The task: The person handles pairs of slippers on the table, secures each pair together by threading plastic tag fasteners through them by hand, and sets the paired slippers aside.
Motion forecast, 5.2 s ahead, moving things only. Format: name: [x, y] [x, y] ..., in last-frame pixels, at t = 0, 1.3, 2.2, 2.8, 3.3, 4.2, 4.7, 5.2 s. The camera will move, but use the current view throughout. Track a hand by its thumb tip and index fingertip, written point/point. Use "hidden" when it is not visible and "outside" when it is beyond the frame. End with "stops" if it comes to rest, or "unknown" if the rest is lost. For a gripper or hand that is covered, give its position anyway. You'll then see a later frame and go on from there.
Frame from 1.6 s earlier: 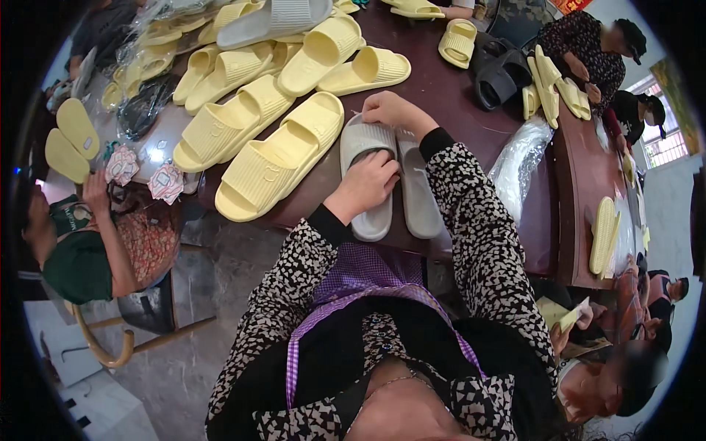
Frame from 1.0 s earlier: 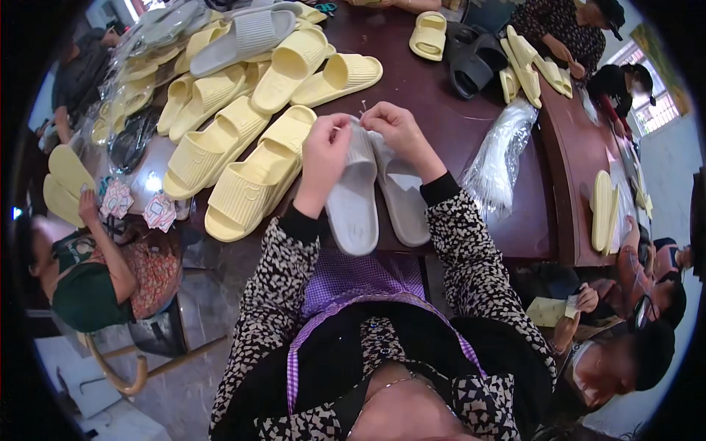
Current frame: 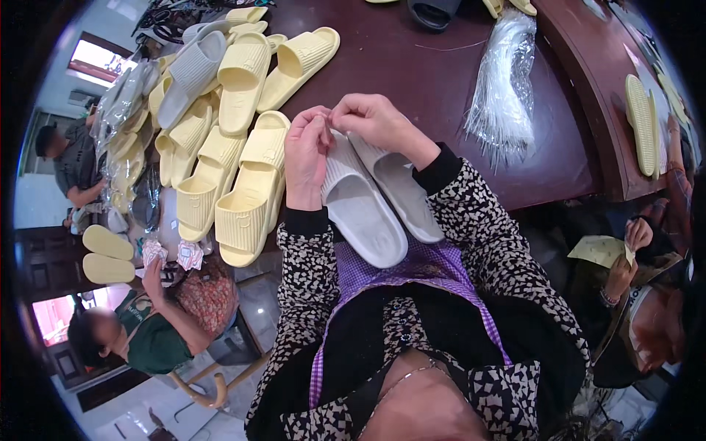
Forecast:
grey slipper: [360, 204] [358, 204] [364, 206] [360, 197] [362, 193] [588, 46] [582, 30] [582, 30]
grey slipper: [399, 191] [400, 189] [401, 183] [397, 177] [402, 165] [620, 110] [622, 86] [622, 86]
yellow slipper: hidden hidden hidden [285, 118] [285, 118] [285, 118] [285, 118] [328, 108]
clear plastic tag fastener: [330, 117] [333, 121] [345, 121] hidden hidden hidden hidden hidden
left hand: [321, 117]/[325, 112] [320, 121]/[328, 119] [339, 120]/[342, 124] [326, 141]/[321, 123] [323, 200]/[316, 189] [216, 135]/[206, 129] [208, 122]/[212, 117] [211, 159]/[209, 144]
right hand: [339, 122]/[337, 122] [342, 119]/[338, 115] [351, 121]/[351, 117] [375, 98]/[373, 94] [374, 187]/[392, 176] [633, 75]/[637, 67] [365, 107]/[361, 113] [380, 98]/[373, 106]

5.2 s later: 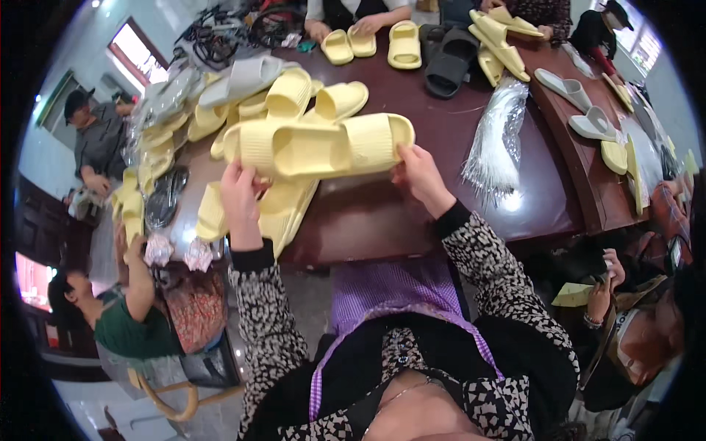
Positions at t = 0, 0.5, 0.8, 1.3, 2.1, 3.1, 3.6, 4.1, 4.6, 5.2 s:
yellow slipper: [281, 148] [338, 180] [355, 182] stops
yellow slipper: [359, 146] [414, 185] [409, 189] stops
clear plastic tag fastener: hidden hidden hidden hidden [463, 234] [428, 219] [407, 210] [412, 190] [407, 177] [399, 149]
left hand: [250, 166]/[250, 154] [307, 159]/[316, 147] [333, 176]/[336, 162] [391, 230]/[395, 219] [454, 224]/[462, 218] [329, 225]/[333, 218] [376, 236]/[379, 233] [387, 248]/[383, 250] [377, 198]/[372, 204] [380, 192]/[374, 194]
right hand: [399, 145]/[391, 152] [419, 121]/[420, 126] [422, 160]/[422, 156] [490, 194]/[498, 195] [474, 246]/[473, 247] [423, 203]/[422, 195] [448, 164]/[440, 165] [419, 200]/[420, 197] [432, 169]/[431, 169] [408, 141]/[413, 135]

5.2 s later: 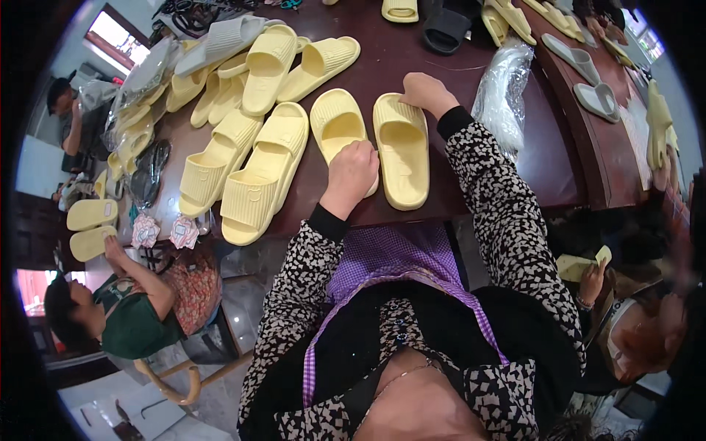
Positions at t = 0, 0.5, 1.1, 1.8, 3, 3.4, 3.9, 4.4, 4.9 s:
yellow slipper: [341, 135] [341, 135] [345, 144] [361, 173] [368, 181] stops
yellow slipper: [402, 150] [403, 148] [400, 154] [408, 165] [408, 172] stops
clear plastic tag fastener: [394, 106] [385, 122] [370, 117] [348, 111] [360, 112] [362, 115] [360, 115] [364, 115] [367, 111]
left hand: [373, 153]/[367, 154] [369, 145]/[366, 144] [367, 147]/[367, 139] [349, 138]/[348, 132] [355, 111]/[357, 111] [356, 113]/[360, 113] [357, 113]/[359, 114] [361, 114]/[362, 115] [365, 112]/[365, 112]
right hand: [404, 98]/[409, 92] [391, 80]/[392, 78] [322, 93]/[324, 93] [355, 114]/[353, 116] [374, 108]/[369, 106] [373, 112]/[371, 108] stops

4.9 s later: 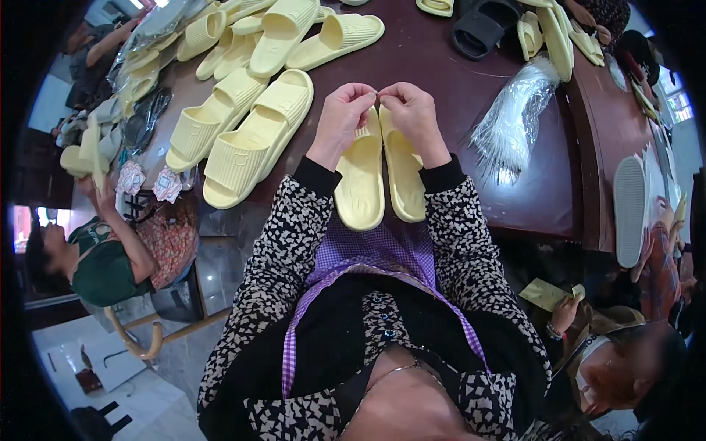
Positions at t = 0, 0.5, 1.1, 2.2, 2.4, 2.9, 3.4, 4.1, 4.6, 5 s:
yellow slipper: [360, 171] [360, 171] [357, 160] [575, 96] stops
yellow slipper: [405, 165] [406, 164] [416, 149] [608, 144] stops
yellow slipper: [239, 163] [239, 163] [239, 163] [309, 167] [307, 172] [325, 172] [364, 133] stops
yellow slipper: [279, 108] [279, 108] [279, 108] [384, 121] [386, 126] [459, 136] [422, 140] stops
clear plastic tag fastener: hidden hidden hidden hidden hidden hidden hidden hidden [455, 196] [447, 171]
left hand: [375, 95]/[374, 94] [373, 93]/[375, 89] [204, 191]/[192, 186] [261, 190]/[266, 178] [262, 194]/[267, 182] [252, 167]/[261, 153] [323, 61]/[318, 54] [398, 172]/[401, 157] [446, 188]/[455, 182] [437, 177]/[442, 174]
right hand: [386, 98]/[383, 95] [392, 87]/[390, 81] [378, 144]/[399, 148] [430, 115]/[419, 119] [435, 117]/[424, 127] [507, 119]/[493, 118] [484, 84]/[480, 81] [469, 149]/[473, 157] [465, 212]/[467, 216] [503, 168]/[505, 160]

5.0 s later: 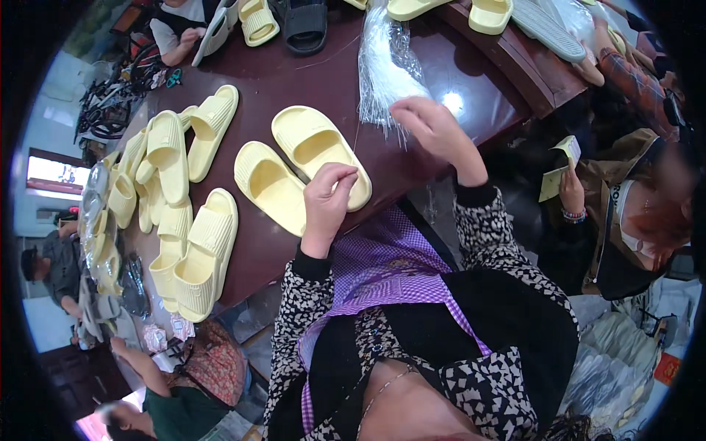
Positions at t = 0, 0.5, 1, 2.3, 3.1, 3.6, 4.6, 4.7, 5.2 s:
yellow slipper: [271, 187] [271, 187] [271, 187] [271, 187] [271, 187] [271, 187] [276, 197] [283, 199] [308, 213]
yellow slipper: [319, 152] [319, 152] [319, 152] [319, 152] [319, 152] [334, 147] [314, 165] [319, 168] [333, 183]
clear plastic tag fastener: [355, 165] [240, 257] hidden [374, 210] [319, 152] [289, 99] [244, 128] [244, 137] [255, 132]
left hand: [351, 177]/[353, 171] [259, 258]/[259, 251] [235, 255]/[233, 244] [356, 234]/[352, 231] [306, 175]/[306, 175] [293, 173]/[291, 171] [260, 173]/[251, 161] [251, 162]/[242, 151] [258, 151]/[260, 149]
right hand: [399, 121]/[397, 113] [393, 105]/[388, 82] [342, 154]/[337, 147] [384, 165]/[390, 166] [333, 131]/[336, 128] [298, 100]/[305, 94] [255, 135]/[255, 135] [256, 139]/[256, 139] [262, 138]/[258, 138]

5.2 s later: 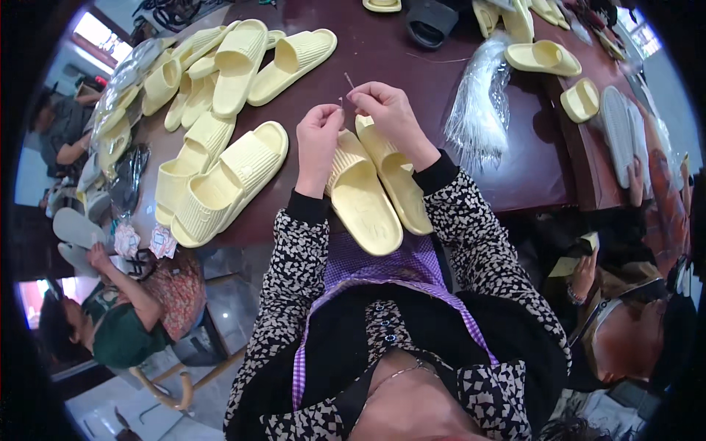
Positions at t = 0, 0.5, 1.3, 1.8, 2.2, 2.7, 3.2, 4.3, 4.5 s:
yellow slipper: [363, 193] [364, 193] [364, 192] [365, 194] [349, 192] [363, 188] [587, 74] [599, 110] [599, 110]
yellow slipper: [397, 176] [398, 181] [399, 180] [398, 181] [395, 167] [404, 145] [566, 33] [565, 51] [565, 51]
yellow slipper: [210, 206] [210, 206] [210, 206] [210, 206] [210, 206] [209, 199] [213, 199] [285, 169] [270, 188]
yellow slipper: [255, 157] [255, 157] [255, 157] [255, 157] [255, 157] [252, 155] [257, 150] [394, 134] [429, 147]
clear plastic tag fastener: [347, 90] [342, 110] [340, 112] [341, 109] hidden hidden hidden hidden hidden
left hand: [340, 109]/[342, 108] [330, 107]/[332, 105] [329, 114]/[330, 111] [334, 113]/[336, 108] [276, 176]/[267, 160] [184, 241]/[191, 235] [189, 237]/[195, 227] [232, 201]/[237, 193] [202, 201]/[204, 186]
right hand: [354, 99]/[348, 97] [353, 112]/[351, 112] [354, 112]/[351, 113] [352, 108]/[351, 105] [389, 163]/[393, 160] [382, 163]/[390, 166] [591, 49]/[593, 44] [445, 130]/[433, 138] [483, 116]/[470, 122]

